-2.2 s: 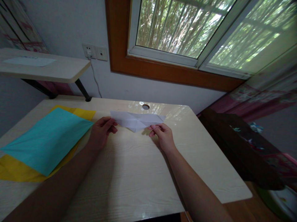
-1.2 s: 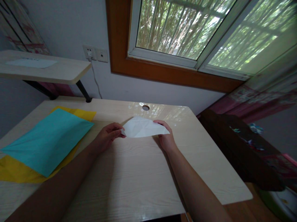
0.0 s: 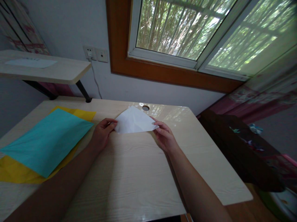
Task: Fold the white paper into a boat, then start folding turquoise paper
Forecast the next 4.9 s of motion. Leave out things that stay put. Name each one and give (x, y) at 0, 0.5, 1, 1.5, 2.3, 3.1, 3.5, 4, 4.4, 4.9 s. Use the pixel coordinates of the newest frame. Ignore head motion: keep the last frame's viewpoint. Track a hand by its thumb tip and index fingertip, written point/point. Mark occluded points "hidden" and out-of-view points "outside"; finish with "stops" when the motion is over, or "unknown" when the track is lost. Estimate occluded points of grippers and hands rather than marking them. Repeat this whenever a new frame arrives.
left hand: (117, 124)/(116, 122) (118, 124)/(117, 122) (112, 127)/(118, 123) (124, 131)/(122, 125) (123, 129)/(118, 128) (120, 125)/(115, 117) (120, 125)/(114, 116) (120, 126)/(116, 123) (119, 125)/(116, 124) (120, 124)/(117, 124)
right hand: (157, 129)/(156, 125) (153, 127)/(153, 125) (159, 130)/(155, 123) (154, 130)/(154, 125) (151, 128)/(152, 129) (155, 125)/(158, 119) (156, 125)/(159, 118) (155, 125)/(159, 119) (155, 125)/(160, 120) (157, 125)/(164, 125)

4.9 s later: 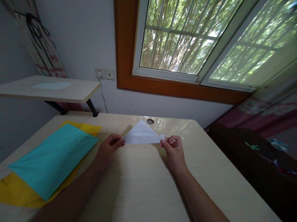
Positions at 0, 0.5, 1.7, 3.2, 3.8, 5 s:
white folded paper: (142, 134) (143, 136) (140, 140) (141, 139) (141, 139) (139, 141)
left hand: (125, 140)/(121, 140) (125, 141)/(123, 143) (128, 142)/(126, 149) (126, 140)/(124, 138) (126, 142)/(125, 143) (125, 141)/(121, 140)
right hand: (163, 141)/(170, 141) (160, 141)/(161, 138) (157, 143)/(156, 146) (159, 141)/(160, 140) stops

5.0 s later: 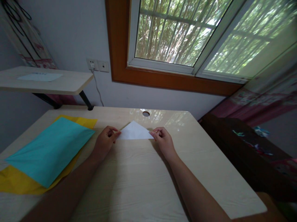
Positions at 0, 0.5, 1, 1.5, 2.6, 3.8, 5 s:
white folded paper: (135, 132) (135, 128) (136, 127) (134, 130) (134, 132) (134, 136) (136, 140)
left hand: (121, 132)/(117, 132) (119, 130)/(116, 129) (119, 130)/(118, 128) (123, 135)/(121, 129) (125, 136)/(123, 129) (117, 131)/(121, 125) (121, 133)/(119, 123)
right hand: (152, 132)/(154, 132) (154, 131)/(156, 130) (156, 129)/(158, 130) (151, 133)/(150, 131) (153, 135)/(154, 136) (156, 135)/(151, 133) (155, 132)/(154, 130)

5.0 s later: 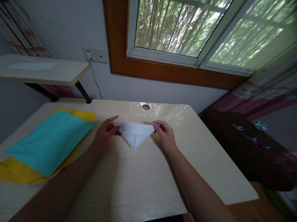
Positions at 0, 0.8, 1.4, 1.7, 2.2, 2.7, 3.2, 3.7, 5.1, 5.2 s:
white folded paper: (135, 133) (141, 136) (144, 135) (144, 134) (145, 133) stops
left hand: (120, 126)/(118, 116) (129, 138)/(128, 137) (130, 138)/(130, 139) (129, 136)/(128, 139) (130, 138)/(129, 140) (129, 137)/(128, 139) (131, 141)/(130, 141) (130, 142)/(130, 141) (130, 139)/(129, 139) (130, 138)/(129, 139)
right hand: (155, 125)/(153, 123) (154, 125)/(153, 122) (136, 142)/(135, 140) (136, 142)/(137, 142) (133, 142)/(134, 140) stops

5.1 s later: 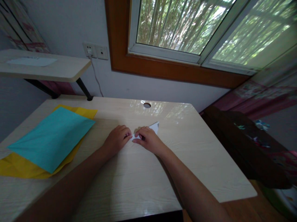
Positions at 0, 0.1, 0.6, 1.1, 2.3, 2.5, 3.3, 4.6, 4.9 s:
white folded paper: (147, 131) (147, 131) (148, 130) (151, 130) (142, 137) (139, 135) (130, 132) (126, 130) (127, 130)
left hand: (131, 136)/(130, 137) (132, 136)/(130, 137) (130, 135)/(133, 131) (132, 140)/(137, 135) (132, 139)/(135, 133) (124, 135)/(129, 130) (130, 137)/(135, 132) (135, 146)/(142, 139) (135, 146)/(141, 139)
right hand: (133, 141)/(136, 137) (133, 140)/(136, 137) (135, 137)/(138, 135) (138, 134)/(142, 132) (146, 126)/(142, 130) (161, 119)/(155, 122) (145, 134)/(145, 136) (143, 133)/(144, 134) (143, 135)/(144, 134)

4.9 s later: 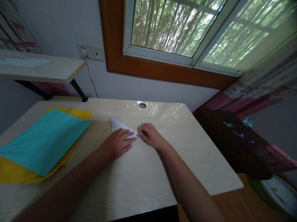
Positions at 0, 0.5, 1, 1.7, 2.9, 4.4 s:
white folded paper: (123, 131) (124, 130) (126, 131) (128, 129) (130, 137) (131, 138)
left hand: (131, 146)/(137, 139) (130, 146)/(136, 140) (125, 138)/(133, 131) (126, 134)/(128, 124) (128, 140)/(128, 130) (125, 140)/(132, 139)
right hand: (139, 135)/(140, 134) (145, 133)/(142, 135) (140, 132)/(136, 134) (135, 138)/(136, 137) (131, 144)/(131, 131) (140, 136)/(136, 135)

